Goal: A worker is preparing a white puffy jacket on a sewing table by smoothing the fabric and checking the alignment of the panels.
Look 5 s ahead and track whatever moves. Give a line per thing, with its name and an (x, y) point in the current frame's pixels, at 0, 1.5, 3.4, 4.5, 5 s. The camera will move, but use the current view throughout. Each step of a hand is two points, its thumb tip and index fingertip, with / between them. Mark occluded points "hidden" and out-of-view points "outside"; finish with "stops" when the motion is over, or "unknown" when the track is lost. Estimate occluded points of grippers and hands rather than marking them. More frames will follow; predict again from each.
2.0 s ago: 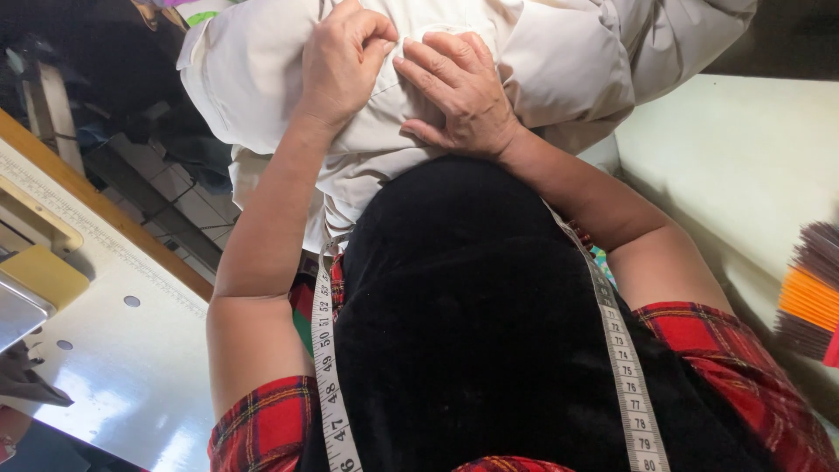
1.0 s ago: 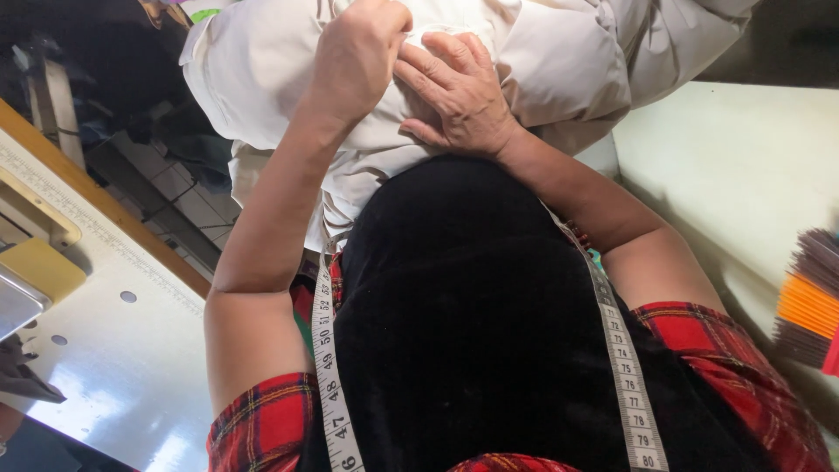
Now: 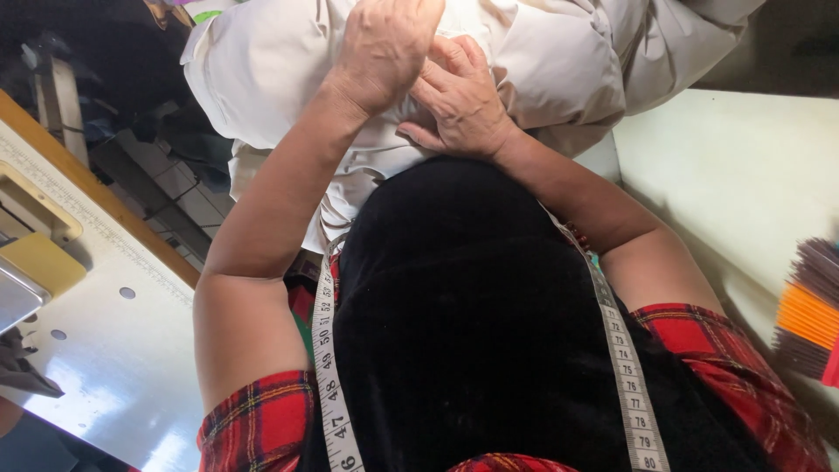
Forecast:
white puffy jacket: (439, 81) (439, 87) (431, 84) (456, 103) (445, 117)
left hand: (413, 17)/(420, 25) outside/(388, 15) (316, 38)/(321, 34) (338, 66)/(342, 54) unknown
right hand: (393, 124)/(403, 77) (397, 132)/(382, 69) (457, 31)/(457, 18) (455, 172)/(451, 133) (449, 164)/(423, 176)

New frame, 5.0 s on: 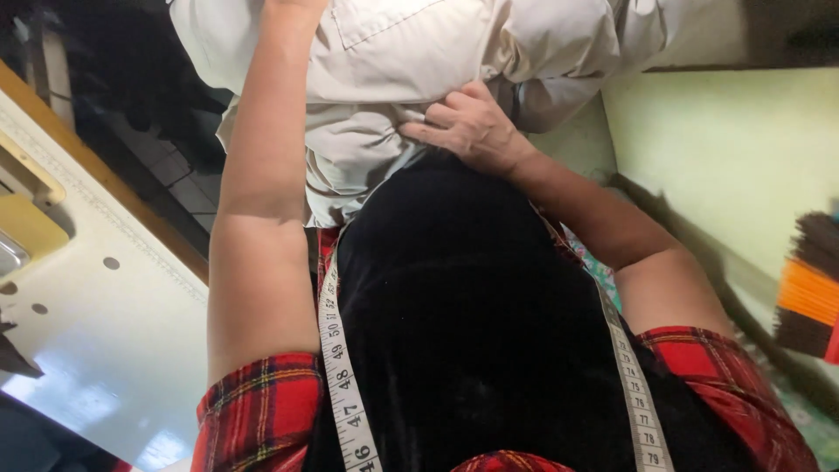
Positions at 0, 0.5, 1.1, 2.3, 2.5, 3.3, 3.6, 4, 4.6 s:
white puffy jacket: (426, 66) (419, 62) (427, 19) outside outside outside outside outside outside
right hand: (431, 117)/(404, 129) (442, 149)/(424, 146) (444, 122)/(447, 117) outside outside outside stops

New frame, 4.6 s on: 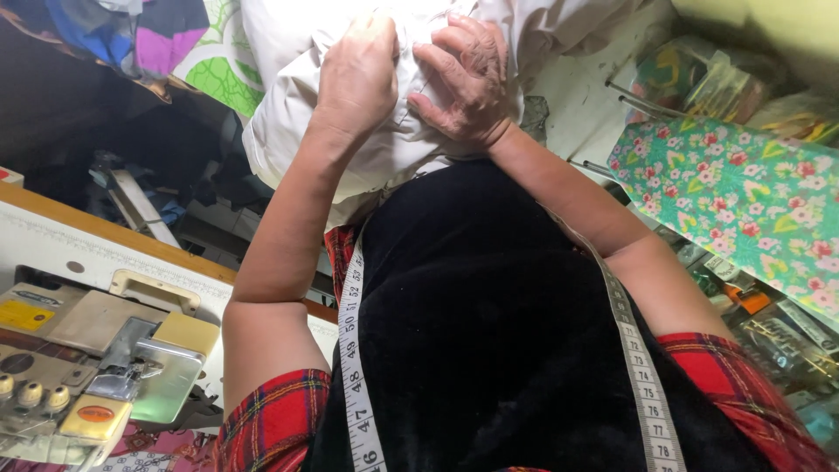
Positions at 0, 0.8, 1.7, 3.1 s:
left hand: (374, 58)/(387, 55) (380, 63)/(386, 63) (385, 62)/(395, 61) (392, 56)/(398, 58)

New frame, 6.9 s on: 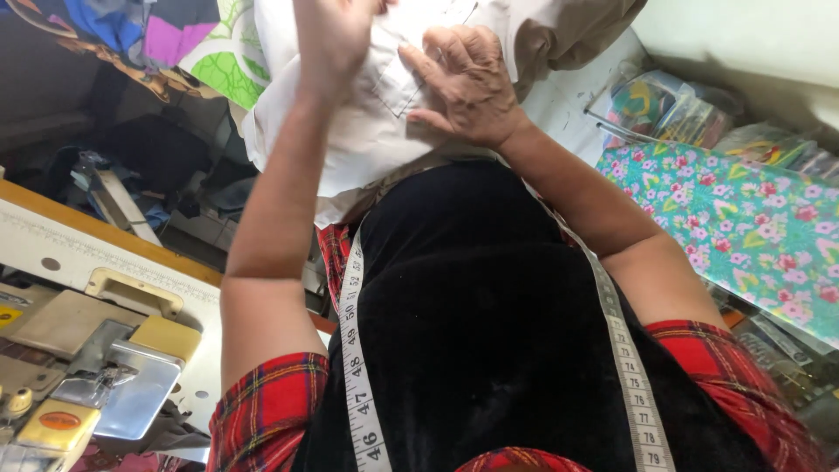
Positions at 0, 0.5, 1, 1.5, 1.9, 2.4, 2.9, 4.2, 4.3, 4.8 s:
left hand: outside/(399, 18) (389, 45)/(400, 37) (395, 43)/(393, 50) (395, 40)/(394, 50) (395, 42)/(392, 50) (388, 48)/(393, 48) (383, 50)/(390, 49) (393, 48)/(401, 47) (393, 48)/(401, 47) (398, 44)/(404, 45)
right hand: (405, 117)/(405, 45) (409, 107)/(422, 48) stops

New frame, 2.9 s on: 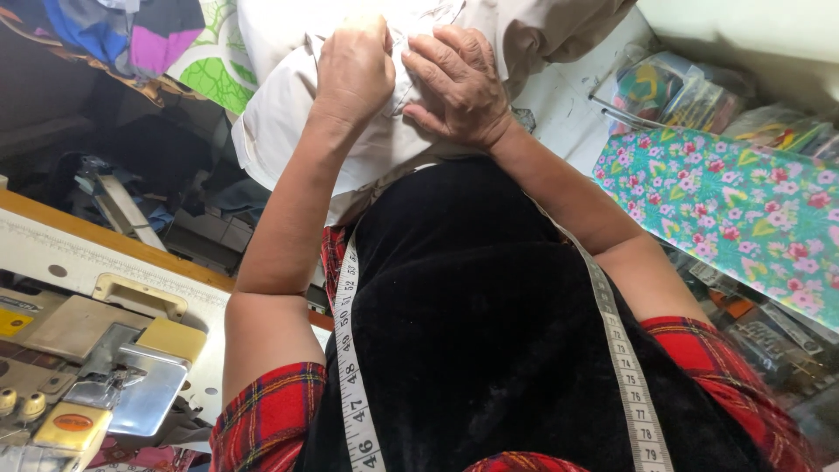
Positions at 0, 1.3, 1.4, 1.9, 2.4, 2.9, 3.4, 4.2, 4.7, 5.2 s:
left hand: (372, 51)/(380, 50) (382, 49)/(390, 48) (381, 49)/(389, 48) (387, 45)/(393, 46) (387, 45)/(387, 50) (386, 44)/(389, 51) (384, 43)/(390, 47) (387, 41)/(393, 40) (390, 40)/(395, 40) (381, 49)/(387, 26)

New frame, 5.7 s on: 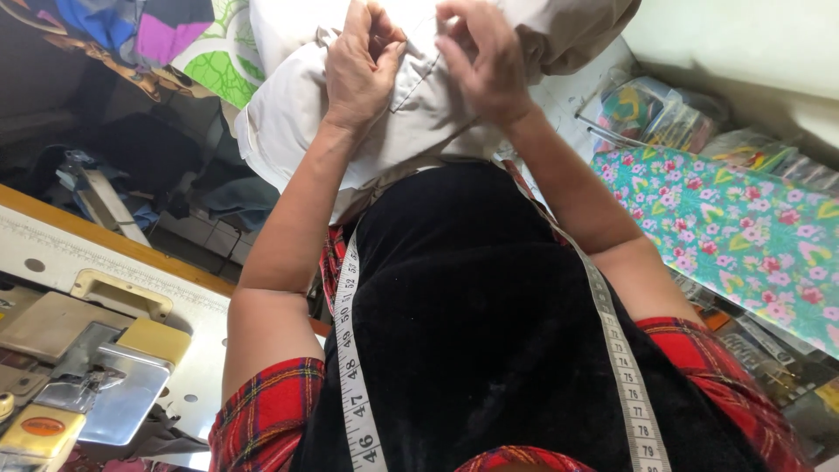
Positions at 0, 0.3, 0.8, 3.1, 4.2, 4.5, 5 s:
right hand: (435, 40)/(438, 17) (417, 29)/(420, 31) (430, 17)/(442, 28) (417, 105)/(424, 47) (414, 106)/(415, 52) stops

